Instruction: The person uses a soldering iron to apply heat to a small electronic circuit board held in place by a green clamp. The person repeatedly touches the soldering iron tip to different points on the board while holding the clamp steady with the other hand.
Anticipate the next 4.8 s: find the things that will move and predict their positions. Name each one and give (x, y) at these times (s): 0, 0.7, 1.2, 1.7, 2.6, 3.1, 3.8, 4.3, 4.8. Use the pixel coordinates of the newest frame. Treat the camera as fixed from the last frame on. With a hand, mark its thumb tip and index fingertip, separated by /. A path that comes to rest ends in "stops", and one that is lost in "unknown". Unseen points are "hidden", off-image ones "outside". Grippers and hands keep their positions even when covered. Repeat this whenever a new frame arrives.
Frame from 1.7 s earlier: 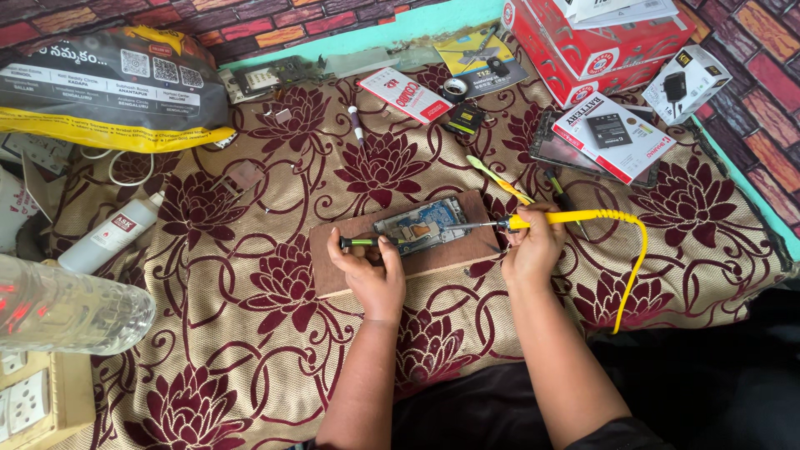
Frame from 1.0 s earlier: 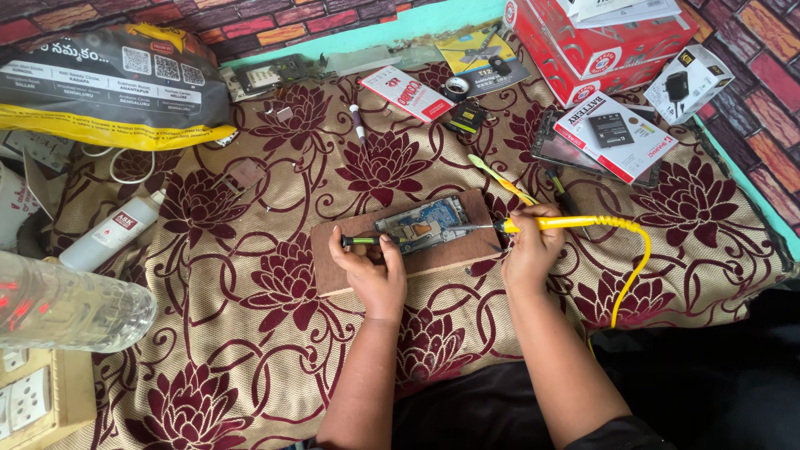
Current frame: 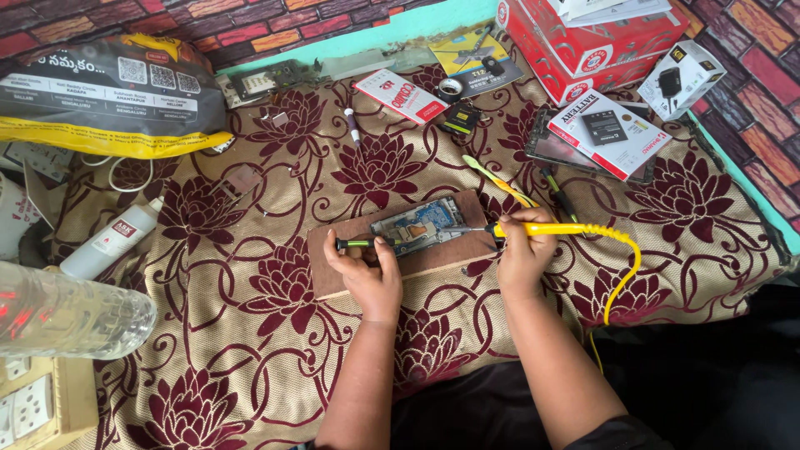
yellow soldering iron: (538, 229) (542, 244) (531, 249) (536, 258) (524, 276) (515, 284) (543, 265) (539, 265) (529, 279)
green and black screwdriver: (362, 244) (388, 187) (366, 196) (378, 196) stops
left hand: (379, 241)/(332, 232) (399, 195)/(367, 159) (382, 200)/(342, 170) (394, 205)/(357, 169) (396, 208)/(363, 171) stops
right hand: (507, 221)/(511, 224) (513, 231)/(523, 229) (505, 239)/(512, 236) (511, 244)/(519, 243) (491, 257)/(502, 255) (483, 259)/(494, 268) (519, 249)/(529, 251) (514, 250)/(525, 250) (500, 258)/(510, 259)

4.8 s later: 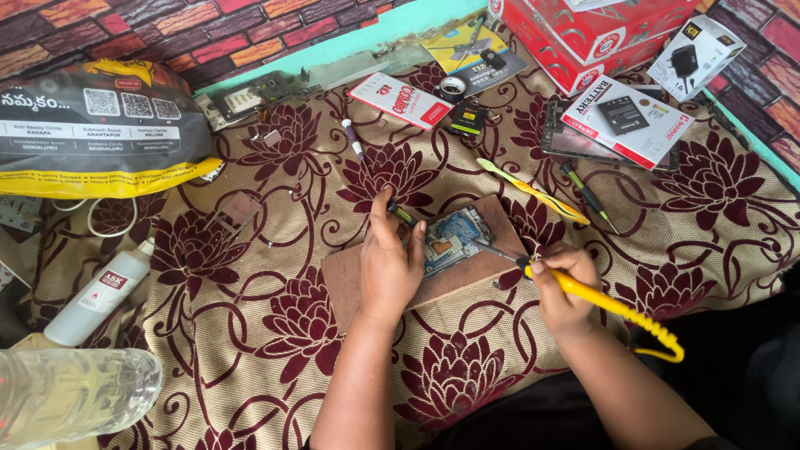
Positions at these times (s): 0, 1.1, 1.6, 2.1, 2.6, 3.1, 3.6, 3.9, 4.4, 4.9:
yellow soldering iron: (571, 286) (581, 266) (578, 274) (587, 269) (582, 269) (581, 271) (576, 280) (593, 265) (587, 265) (583, 263)
right hand: (535, 266)/(548, 266) (551, 251)/(562, 252) (549, 256)/(557, 257) (560, 252)/(571, 251) (552, 254)/(564, 252) (553, 254)/(562, 254) (547, 262)/(555, 261) (566, 249)/(576, 248) (556, 250)/(567, 250) (551, 247)/(562, 251)

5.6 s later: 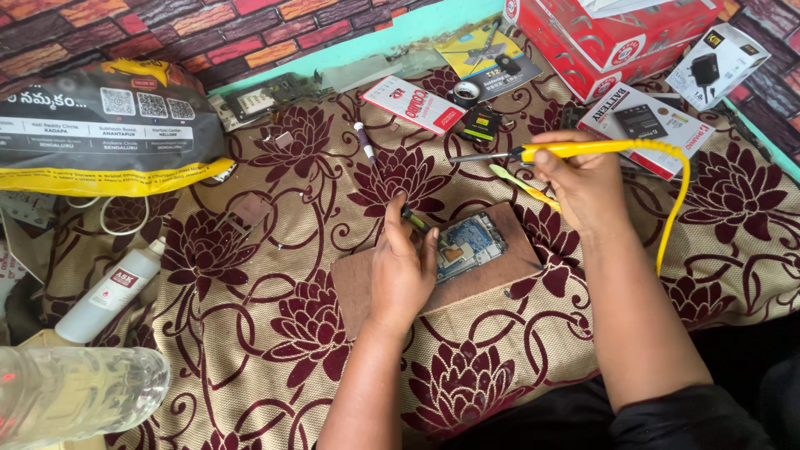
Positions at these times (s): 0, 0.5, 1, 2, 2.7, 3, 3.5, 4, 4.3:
yellow soldering iron: (560, 150) (549, 160) (546, 163) (544, 164) (551, 163) stops
right hand: (539, 156)/(540, 140) (537, 156)/(534, 165) (533, 159)/(532, 162) (529, 161)/(529, 164) (538, 158)/(539, 160) (532, 162)/(533, 163) (527, 165)/(529, 168) (531, 165)/(532, 167) (534, 164)/(536, 166)

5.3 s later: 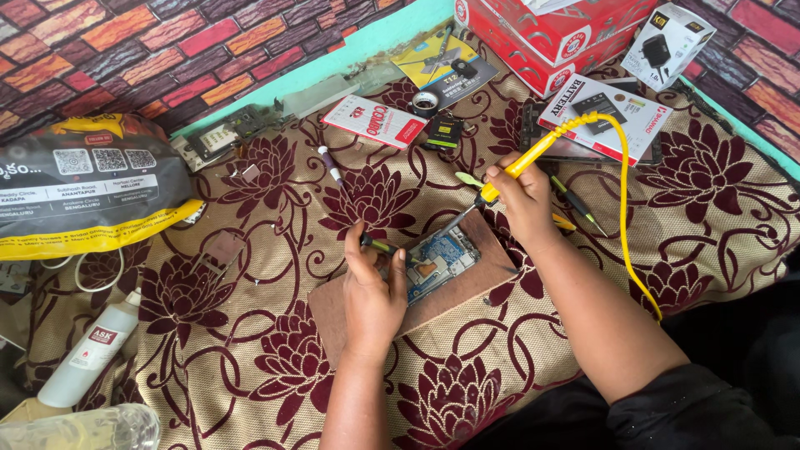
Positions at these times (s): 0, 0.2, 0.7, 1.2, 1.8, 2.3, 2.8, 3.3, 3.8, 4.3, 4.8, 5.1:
right hand: (493, 170)/(495, 176) (493, 171)/(495, 176) (503, 163)/(506, 167) (494, 169)/(496, 176) (494, 169)/(496, 175) (502, 168)/(505, 169) (489, 176)/(492, 180) (484, 180)/(485, 186) stops

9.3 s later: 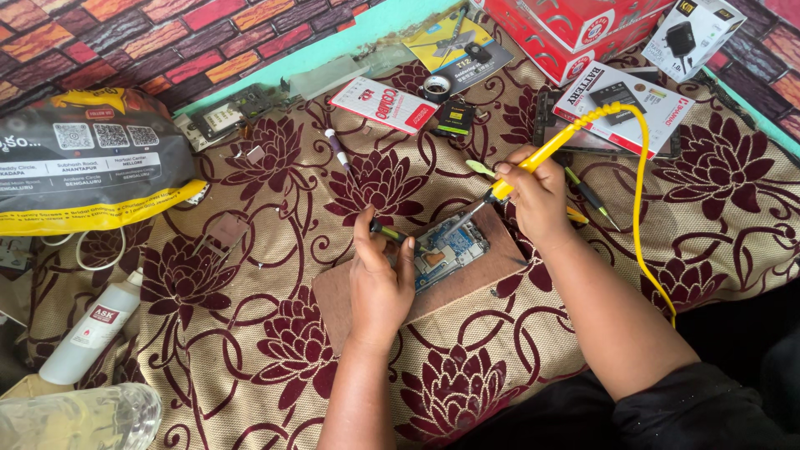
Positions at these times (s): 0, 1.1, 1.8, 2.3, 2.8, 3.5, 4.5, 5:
yellow soldering iron: (524, 169) (518, 176) (527, 169) (519, 174) (520, 175) (523, 173) (520, 186) (519, 183)
right hand: (505, 169)/(506, 171) (497, 181)/(500, 184) (509, 171)/(511, 170) (501, 178)/(500, 182) (500, 178)/(499, 181) (504, 177)/(503, 178) (499, 192)/(502, 194) (498, 187)/(504, 189)

